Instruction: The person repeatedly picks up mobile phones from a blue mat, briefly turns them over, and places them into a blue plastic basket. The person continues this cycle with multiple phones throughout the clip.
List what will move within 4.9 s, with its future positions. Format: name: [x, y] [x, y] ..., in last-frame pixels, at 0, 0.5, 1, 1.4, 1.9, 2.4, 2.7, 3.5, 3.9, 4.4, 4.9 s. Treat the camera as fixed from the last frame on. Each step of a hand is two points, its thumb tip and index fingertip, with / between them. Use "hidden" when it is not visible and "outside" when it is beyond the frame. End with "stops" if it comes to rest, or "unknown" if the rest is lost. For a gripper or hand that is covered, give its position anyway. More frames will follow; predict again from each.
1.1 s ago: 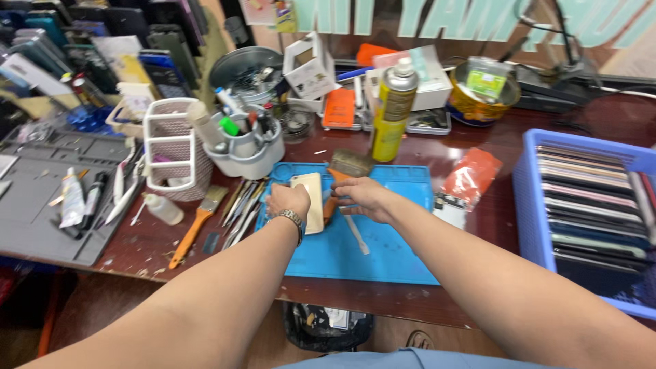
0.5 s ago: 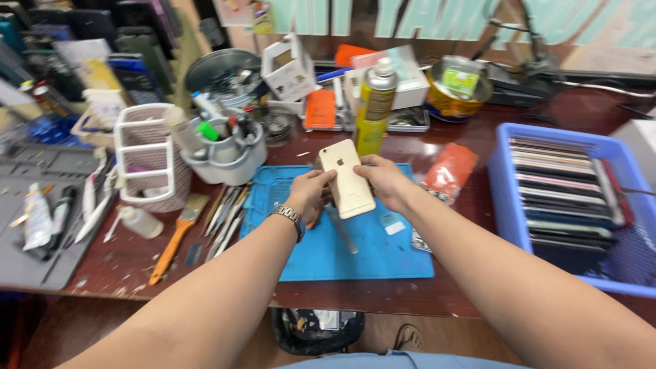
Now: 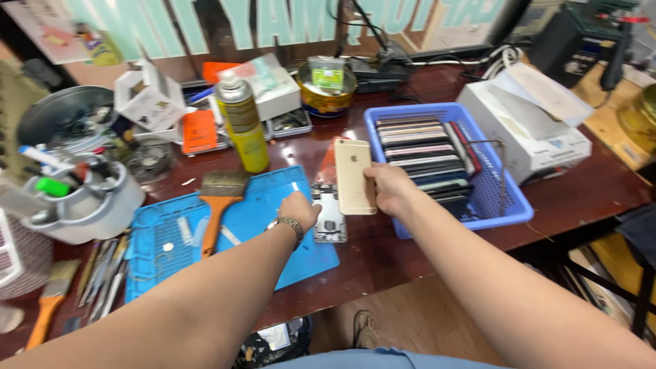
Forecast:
gold iPhone: [355, 176] [389, 170] [337, 156] [319, 168] [435, 137] [453, 219] [479, 207] [479, 207] [479, 207] [465, 211] [452, 219]
silver iPhone housing: [329, 213] [333, 201] [304, 161] [304, 159] hidden hidden hidden hidden hidden hidden hidden
left hand: [320, 207]/[304, 207] [345, 211]/[313, 191] [285, 155]/[303, 148] [317, 158]/[315, 150] [385, 132]/[389, 132] [426, 209]/[424, 204] [436, 224]/[430, 202] [414, 150]/[408, 151] [438, 187]/[435, 184] [434, 227]/[430, 211] [444, 216]/[443, 177]
right hand: [365, 169]/[355, 165] [390, 163]/[380, 159] [348, 154]/[339, 154] [340, 159]/[336, 147] [441, 134]/[437, 122] [444, 223]/[436, 215] [499, 173]/[507, 167] [484, 179]/[470, 177] [471, 192]/[463, 187] [485, 221]/[475, 215] [479, 221]/[474, 219]

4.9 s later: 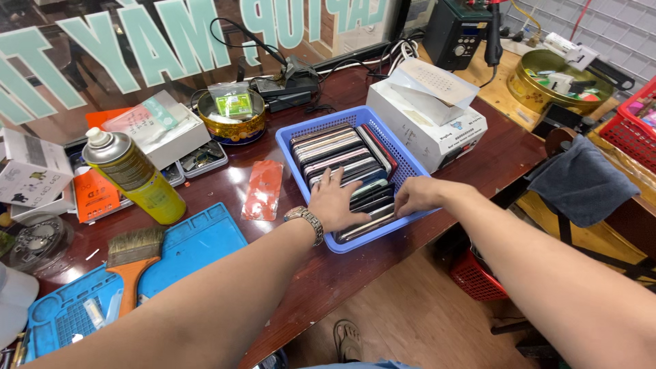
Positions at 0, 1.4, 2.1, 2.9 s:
bent metal rod frame: hidden [344, 91] [323, 109] [324, 123]
left hand: [367, 221]/[359, 182] [343, 149]/[324, 128] [346, 136]/[326, 125] [345, 142]/[322, 124]
right hand: [401, 217]/[398, 215] [391, 99]/[388, 106] [351, 97]/[349, 101] [354, 115]/[348, 112]

